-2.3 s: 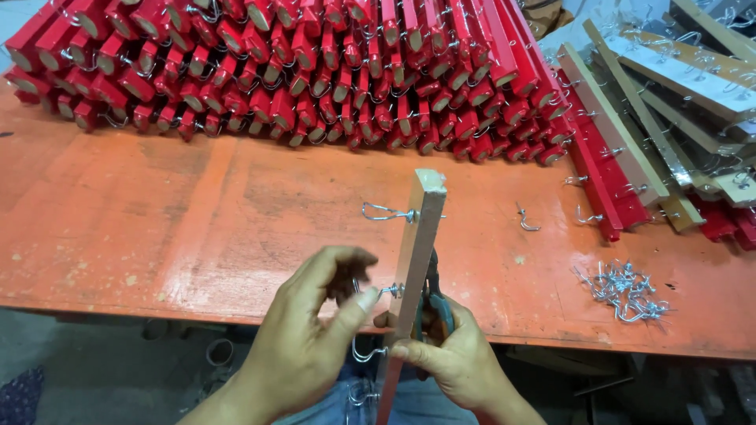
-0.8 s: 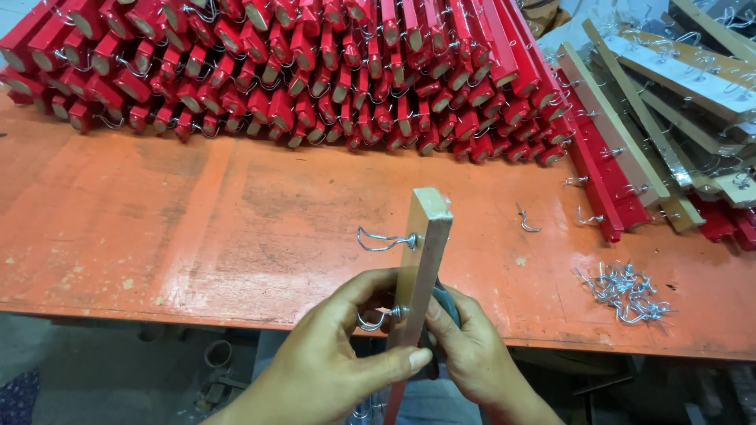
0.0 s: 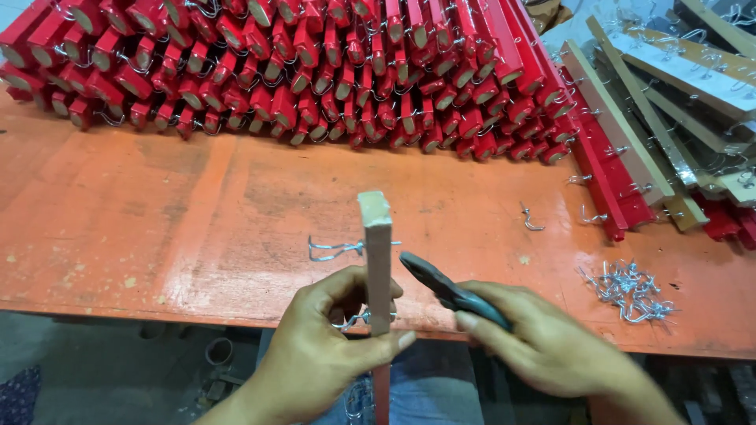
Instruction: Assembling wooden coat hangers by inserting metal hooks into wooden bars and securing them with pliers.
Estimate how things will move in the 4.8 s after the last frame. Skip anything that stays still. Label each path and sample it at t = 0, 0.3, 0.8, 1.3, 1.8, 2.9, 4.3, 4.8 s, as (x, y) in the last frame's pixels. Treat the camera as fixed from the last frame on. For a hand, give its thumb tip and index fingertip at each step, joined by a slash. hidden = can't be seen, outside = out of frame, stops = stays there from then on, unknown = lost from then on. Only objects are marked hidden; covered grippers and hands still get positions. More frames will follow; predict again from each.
tan wooden bar with hooks: (379, 313) (373, 310) (378, 308) (362, 301) (401, 292) (424, 309) (391, 322) (401, 315)
pliers with teal handles: (455, 295) (455, 329) (450, 315) (407, 336) (456, 285) (447, 310) (486, 297) (486, 286)
left hand: (412, 332)/(398, 305) (403, 329)/(389, 300) (407, 325)/(393, 297) (391, 309)/(377, 283) (412, 294)/(417, 262) (417, 246)/(410, 212) (424, 285)/(406, 248) (431, 280)/(413, 245)
right hand: (459, 320)/(457, 323) (480, 355)/(450, 324) (469, 336)/(451, 336) (420, 323)/(420, 385) (450, 315)/(425, 297) (409, 352)/(405, 307) (513, 331)/(477, 293) (516, 319)/(487, 296)

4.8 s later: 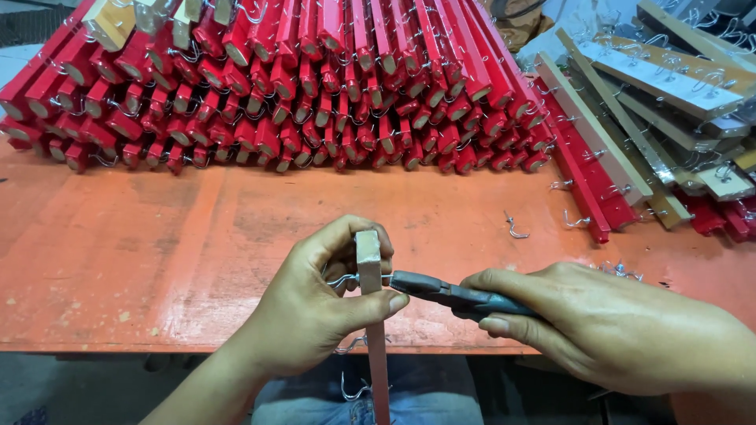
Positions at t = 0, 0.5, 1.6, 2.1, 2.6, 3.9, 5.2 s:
tan wooden bar with hooks: (376, 333) (380, 324) (348, 311) (342, 305) (337, 288) (427, 125) outside
pliers with teal handles: (461, 299) (463, 293) (397, 305) (402, 294) (412, 251) (420, 255) (420, 255)
left hand: (403, 297)/(384, 264) (412, 298)/(393, 259) (375, 271)/(354, 238) (372, 255)/(354, 203) (345, 212)/(317, 176) (369, 113)/(359, 90) (254, 2)/outside
right hand: (491, 329)/(467, 308) (493, 318)/(480, 319) (414, 292)/(401, 335) (412, 303)/(393, 314) (411, 273)/(420, 242) (443, 184)/(441, 187) outside

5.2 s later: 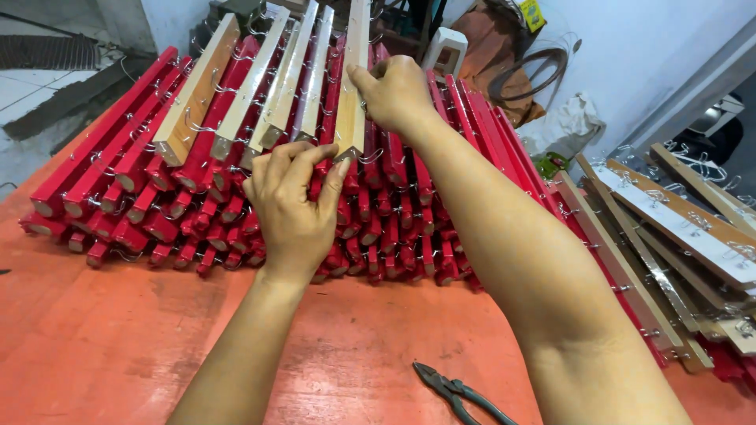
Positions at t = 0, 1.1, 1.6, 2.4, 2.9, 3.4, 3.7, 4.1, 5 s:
tan wooden bar with hooks: (353, 77) (337, 86) (330, 83) stops
white-faced wooden bar with hooks: (705, 189) (705, 189) (705, 189) (729, 192) (695, 187) (729, 200) (715, 203) (739, 202) (732, 152)
left hand: (346, 163)/(335, 151) (333, 165)/(327, 143) (435, 205)/(426, 174) (707, 226)/(693, 223) (720, 277)/(741, 235) (710, 286)/outside (704, 279)/outside (702, 274)/outside (695, 221)/(746, 164)
right hand: (350, 64)/(368, 98) (332, 69)/(354, 103) (444, 187)/(460, 159) outside (734, 238)/(746, 235) outside outside outside outside

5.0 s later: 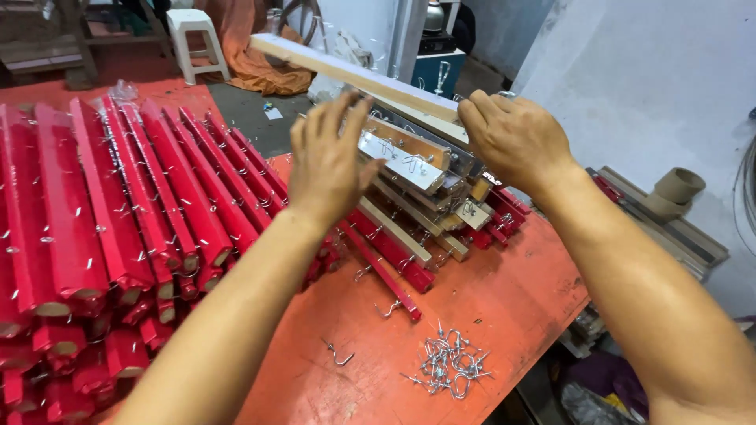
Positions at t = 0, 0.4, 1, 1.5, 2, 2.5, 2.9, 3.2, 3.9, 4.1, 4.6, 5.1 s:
white-faced wooden bar with hooks: (372, 83) (261, 134) (83, 331) outside hidden outside hidden hidden hidden hidden hidden hidden
left hand: (377, 163)/(368, 98) (264, 134)/(268, 122) (180, 269)/(182, 271) outside outside outside outside outside outside outside outside outside
right hand: (475, 125)/(473, 119) (409, 143)/(404, 130) (347, 180)/(343, 172) (199, 352)/(184, 353) outside outside outside outside outside outside outside outside

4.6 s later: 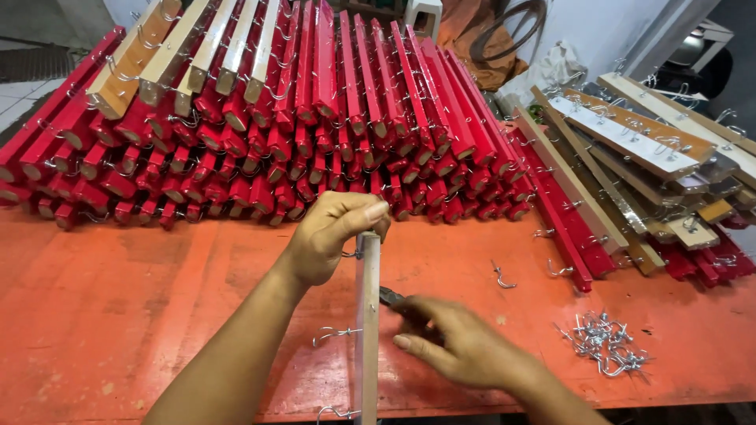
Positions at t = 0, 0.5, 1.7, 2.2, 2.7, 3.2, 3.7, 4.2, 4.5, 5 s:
pliers with teal handles: (409, 309) (419, 301) (461, 268) (428, 284) (400, 308) (413, 326) (408, 337) (409, 325) (442, 343) (447, 340)
white-faced wooden bar with hooks: (369, 336) (374, 340) (391, 315) (371, 302) (374, 304) (386, 328) (383, 338) (362, 340) (370, 341) (377, 342)
left hand: (382, 206)/(367, 242) (398, 231)/(385, 249) (404, 217)/(401, 234) (382, 204)/(374, 224) (368, 182)/(380, 216) (325, 236)/(391, 235) (379, 291)/(393, 270) (370, 304)/(366, 280) (382, 313)/(380, 276) (395, 311)/(384, 290)
right hand: (399, 339)/(390, 310) (424, 314)/(430, 311) (474, 269)/(477, 290) (434, 250)/(441, 313) (404, 305)/(390, 327) (389, 361)/(383, 333) (386, 380)/(375, 346) (407, 336)/(394, 348) (452, 352)/(446, 364) (451, 346)/(463, 364)

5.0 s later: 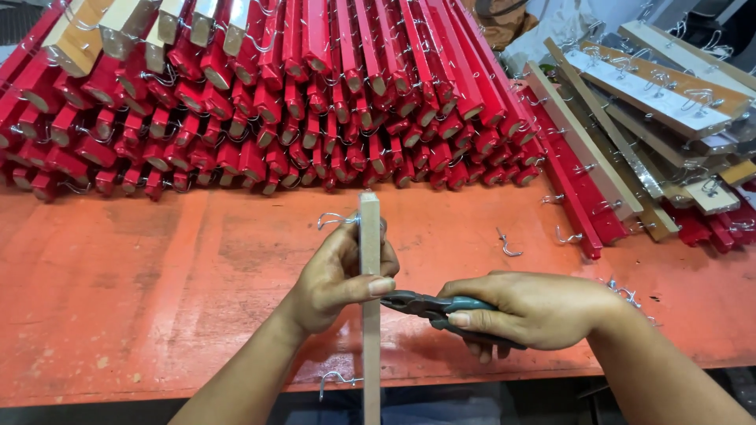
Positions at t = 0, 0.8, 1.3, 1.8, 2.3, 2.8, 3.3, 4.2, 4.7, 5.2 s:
pliers with teal handles: (446, 312) (393, 336) (428, 269) (441, 213) (436, 217) (443, 220) (440, 223) (482, 241) (487, 237) (477, 246)
white-faced wooden bar with hooks: (371, 316) (358, 305) (386, 231) (409, 178) (408, 166) (423, 157) (415, 155) (411, 144) (430, 143) (414, 143)
left hand: (390, 283)/(379, 261) (353, 209)/(370, 242) (317, 99)/(358, 82) (367, 222)/(373, 197) (295, 166)/(387, 136) (368, 185)/(430, 147) (410, 181)/(429, 166) (442, 220)/(413, 187) (456, 228)/(429, 195) (441, 208)/(420, 176)
right hand: (450, 319)/(463, 336) (401, 341)/(375, 361) (409, 319)/(402, 290) (408, 251)/(413, 238) (403, 264)/(409, 249) (409, 271)/(407, 244) (405, 272)/(409, 254) (497, 259)/(476, 255) (503, 249)/(502, 266) (480, 230)/(502, 274)

